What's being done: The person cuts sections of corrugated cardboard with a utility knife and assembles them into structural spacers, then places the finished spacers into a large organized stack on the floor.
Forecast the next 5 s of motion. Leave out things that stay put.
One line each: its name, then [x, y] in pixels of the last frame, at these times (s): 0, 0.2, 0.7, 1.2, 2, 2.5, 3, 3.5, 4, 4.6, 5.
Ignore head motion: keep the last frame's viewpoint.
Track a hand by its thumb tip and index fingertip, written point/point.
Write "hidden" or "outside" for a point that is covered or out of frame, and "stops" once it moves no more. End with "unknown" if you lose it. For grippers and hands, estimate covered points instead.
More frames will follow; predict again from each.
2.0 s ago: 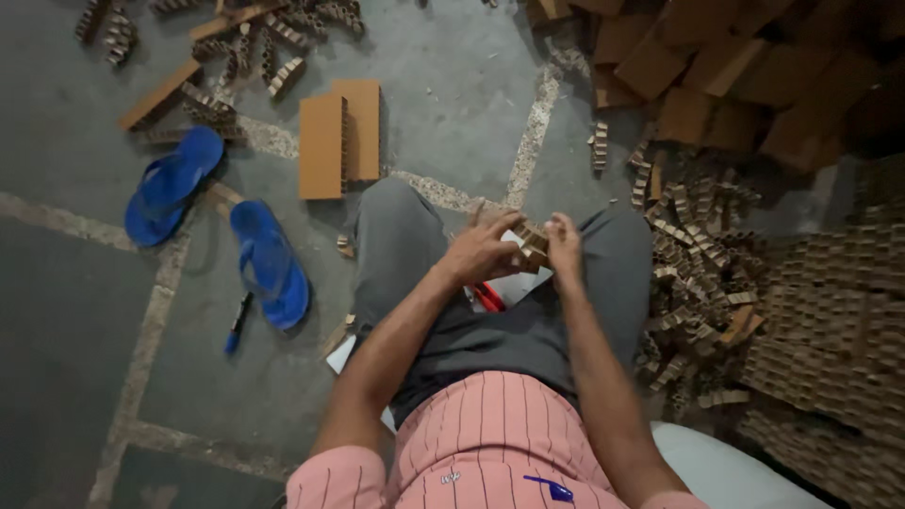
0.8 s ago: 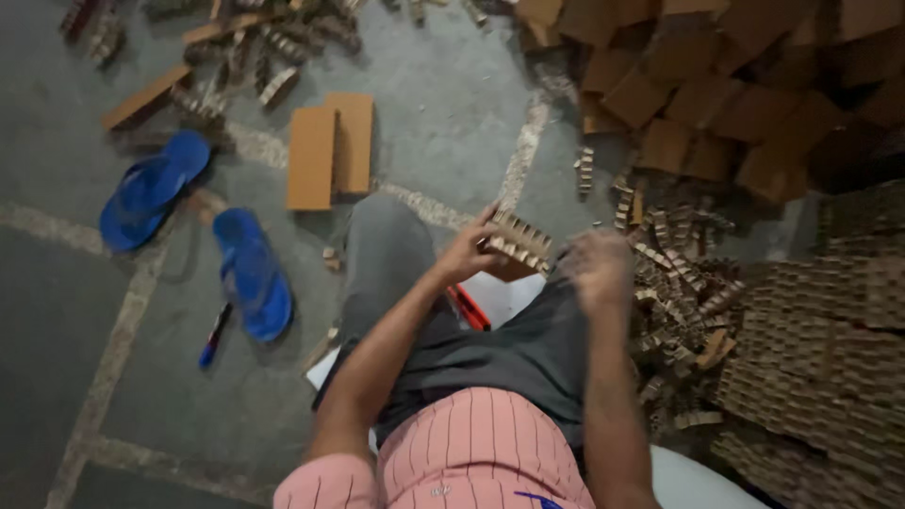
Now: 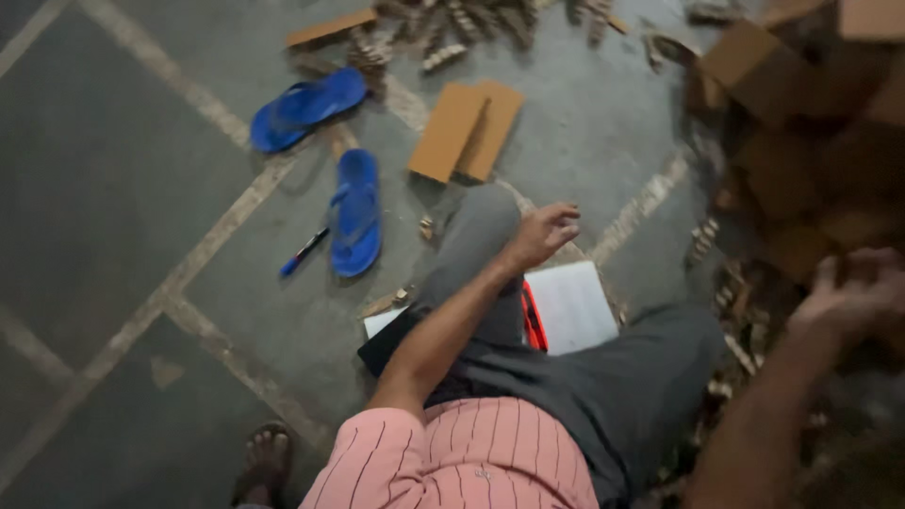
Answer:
red utility knife: [533, 317] [533, 317] [540, 303] [608, 279] [592, 214] [592, 206] [595, 202] [579, 267] [555, 317] stops
brown honeycomb cardboard piece: [447, 131] [447, 131] [463, 100] [565, 199] [578, 218] [581, 217] [585, 219] [581, 205] [607, 239] [611, 280] [590, 294]
left hand: [573, 229]/[574, 207] [483, 171]/[467, 145] [448, 139]/[438, 126] [546, 194]/[542, 157] [558, 216]/[574, 187] [563, 213]/[574, 188] [567, 211]/[578, 188] [562, 219]/[578, 178] [594, 247]/[583, 230] [582, 293]/[594, 265] [583, 312]/[594, 304]
right hand: [834, 270]/[830, 267] [561, 314]/[585, 308] [536, 314]/[548, 317] [598, 287]/[599, 282] [579, 236]/[596, 204] [579, 231]/[596, 202] [586, 219]/[597, 190] [577, 287]/[582, 256] [608, 280]/[621, 269] [649, 295]/[637, 281] [625, 290]/[619, 282]

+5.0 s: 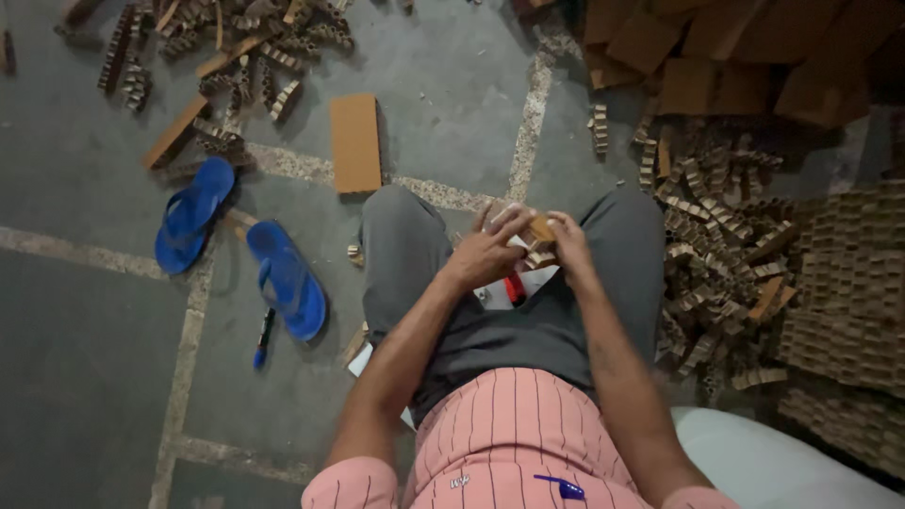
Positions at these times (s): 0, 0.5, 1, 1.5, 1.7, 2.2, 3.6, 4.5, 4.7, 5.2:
red utility knife: [513, 287] [513, 287] [513, 287] [513, 287] [513, 287] [513, 287] [491, 263] [444, 183] [437, 180] [426, 174]
brown honeycomb cardboard piece: [532, 238] [516, 229] [526, 228] [521, 227] [532, 230] [549, 189] hidden hidden hidden hidden
brown honeycomb cardboard piece: [355, 143] [355, 143] [355, 143] [355, 143] [355, 143] [355, 143] [422, 144] [474, 185] stops
left hand: [515, 267]/[519, 255] [515, 250]/[513, 227] [524, 253]/[513, 231] [515, 247]/[520, 217] [514, 255]/[521, 223] [496, 220]/[493, 205] [420, 204]/[388, 156] [460, 203]/[460, 167] stops
right hand: [553, 222]/[546, 216] [522, 228]/[526, 222] [623, 199]/[609, 209] [617, 207]/[610, 208] [566, 209]/[547, 219] [602, 163]/[602, 140] [501, 276]/[510, 261] [481, 215]/[480, 180] [479, 211]/[478, 179] [481, 208]/[479, 175]

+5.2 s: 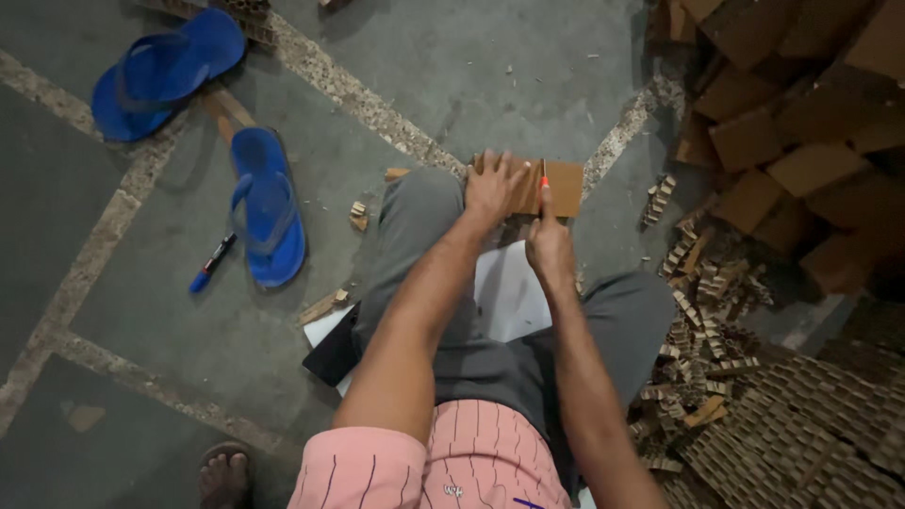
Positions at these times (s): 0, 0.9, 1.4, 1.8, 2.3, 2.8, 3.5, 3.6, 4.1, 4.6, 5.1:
red utility knife: [546, 188] [521, 318] [627, 395] stops
brown honeycomb cardboard piece: [529, 188] [524, 192] [604, 290] [608, 304] [593, 313] [588, 317] [599, 298] [588, 297] hidden hidden hidden
left hand: [512, 194]/[527, 163] [502, 201]/[504, 158] [561, 289]/[560, 251] [552, 300]/[572, 271] [560, 320]/[565, 298] [549, 318]/[562, 302] [543, 285]/[560, 251] [537, 281]/[551, 247] [520, 233]/[523, 193] [528, 251]/[541, 211] outside
right hand: [538, 220]/[550, 186] [510, 297]/[518, 273] [586, 268]/[585, 259] [605, 284]/[591, 269] [592, 272]/[582, 265] [591, 277]/[580, 271] [625, 307]/[618, 304] [597, 286]/[577, 289] [864, 302]/[890, 301] outside outside

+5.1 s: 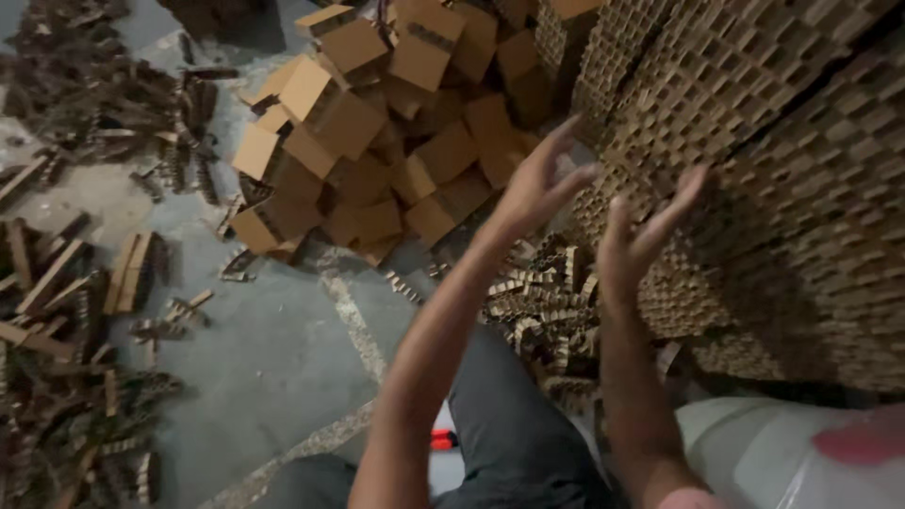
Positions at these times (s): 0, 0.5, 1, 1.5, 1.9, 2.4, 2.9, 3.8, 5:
tall stack of cardboard pieces: [735, 92] [772, 57] [756, 56] [763, 48] [757, 49] [711, 45] [424, 241] [106, 502] outside
brown honeycomb cardboard piece: hidden hidden hidden hidden hidden hidden hidden [31, 483] [74, 508]
left hand: [594, 175]/[573, 120] [645, 103]/[642, 79] [627, 55]/[626, 74] [650, 75]/[642, 77] [638, 86]/[639, 84] [612, 83]/[624, 65] [383, 211]/[383, 175] outside outside
right hand: [625, 194]/[701, 174] [633, 192]/[704, 178] [665, 195]/[695, 181] [687, 194]/[698, 192] [690, 190]/[696, 182] [687, 177]/[695, 161] [472, 253]/[451, 215] [241, 475]/[238, 464] [238, 488]/[237, 484]

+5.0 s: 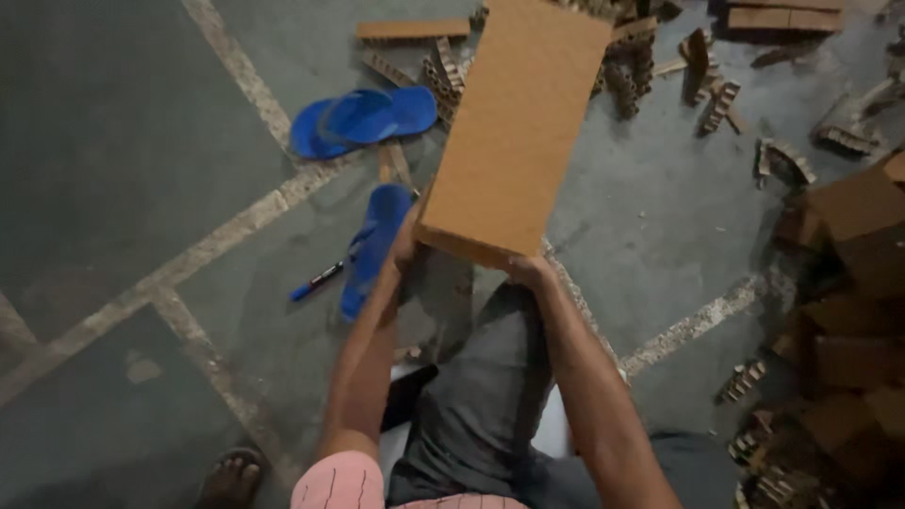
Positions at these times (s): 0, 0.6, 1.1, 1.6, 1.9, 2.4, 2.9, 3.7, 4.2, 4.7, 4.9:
red utility knife: hidden [649, 474] outside outside [730, 461] [724, 379] [714, 364] [706, 372] [654, 483] outside outside
tall stack of cardboard pieces: [502, 163] [635, 297] stops
brown honeycomb cardboard piece: [516, 124] [564, 211] [744, 281] [628, 356] [634, 343] [636, 344] [636, 342] [634, 341] [626, 334] [677, 452] [684, 465]
left hand: [425, 204]/[438, 188] [554, 192]/[527, 144] [702, 315]/[708, 276] [614, 348]/[636, 333] [613, 350]/[640, 325] [626, 343]/[640, 320] [627, 342]/[639, 317] [617, 341]/[637, 318] [614, 342]/[633, 309] [670, 478]/[672, 441] [660, 488]/[673, 457]
right hand: [494, 244]/[491, 234] [596, 444]/[622, 431] [626, 441]/[635, 436] [647, 447]/[656, 438] [632, 420]/[664, 396] [638, 378]/[664, 353] [638, 375]/[664, 349] [639, 375]/[656, 347] [583, 460]/[600, 431] [688, 461]/[692, 449] [705, 486]/[686, 457]

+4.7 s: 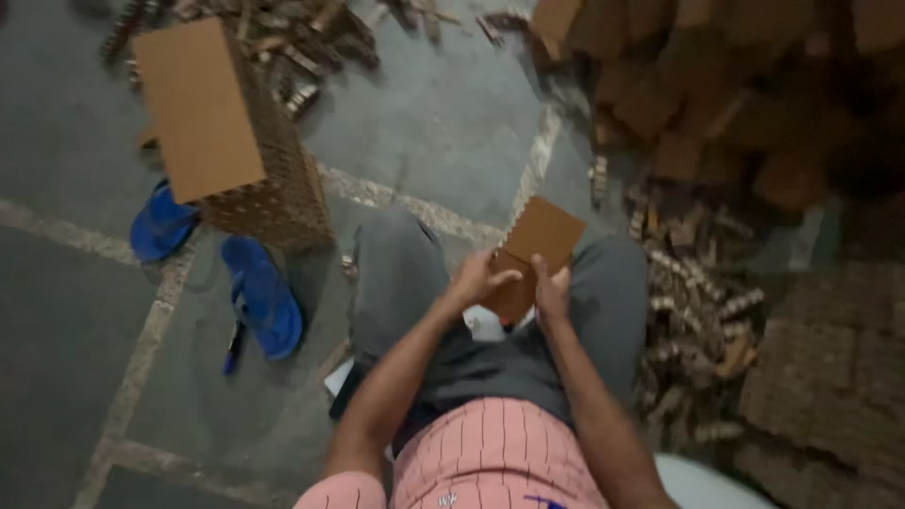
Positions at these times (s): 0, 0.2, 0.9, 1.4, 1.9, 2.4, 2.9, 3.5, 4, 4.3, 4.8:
red utility knife: [488, 304] [526, 315] [526, 315] [526, 315] [526, 315] [526, 315] [485, 289] [484, 291] [527, 251] [497, 245] [442, 200]
brown honeycomb cardboard piece: [527, 257] [540, 262] [515, 277] [524, 277] [516, 277] [721, 102] hidden hidden hidden hidden hidden
brown honeycomb cardboard piece: [199, 109] [199, 109] [199, 109] [199, 109] [199, 109] [199, 109] [199, 109] [196, 150] [472, 201] [470, 220] [467, 218]
left hand: [519, 278]/[508, 252] [518, 291]/[513, 262] [518, 297]/[515, 275] [523, 298]/[521, 271] [502, 293]/[513, 265] [493, 256]/[488, 231] [471, 235]/[459, 209] [267, 162]/[161, 133] [466, 233]/[463, 178] [456, 229]/[461, 204] [459, 229]/[462, 202]
right hand: [537, 257]/[542, 247] [564, 263]/[543, 256] [523, 282]/[532, 272] [615, 265]/[610, 263] [550, 268]/[538, 270] [712, 153]/[735, 146] [488, 315]/[504, 290] [499, 302]/[510, 286] [519, 274]/[534, 250] [511, 276]/[518, 251] [482, 245]/[483, 211]

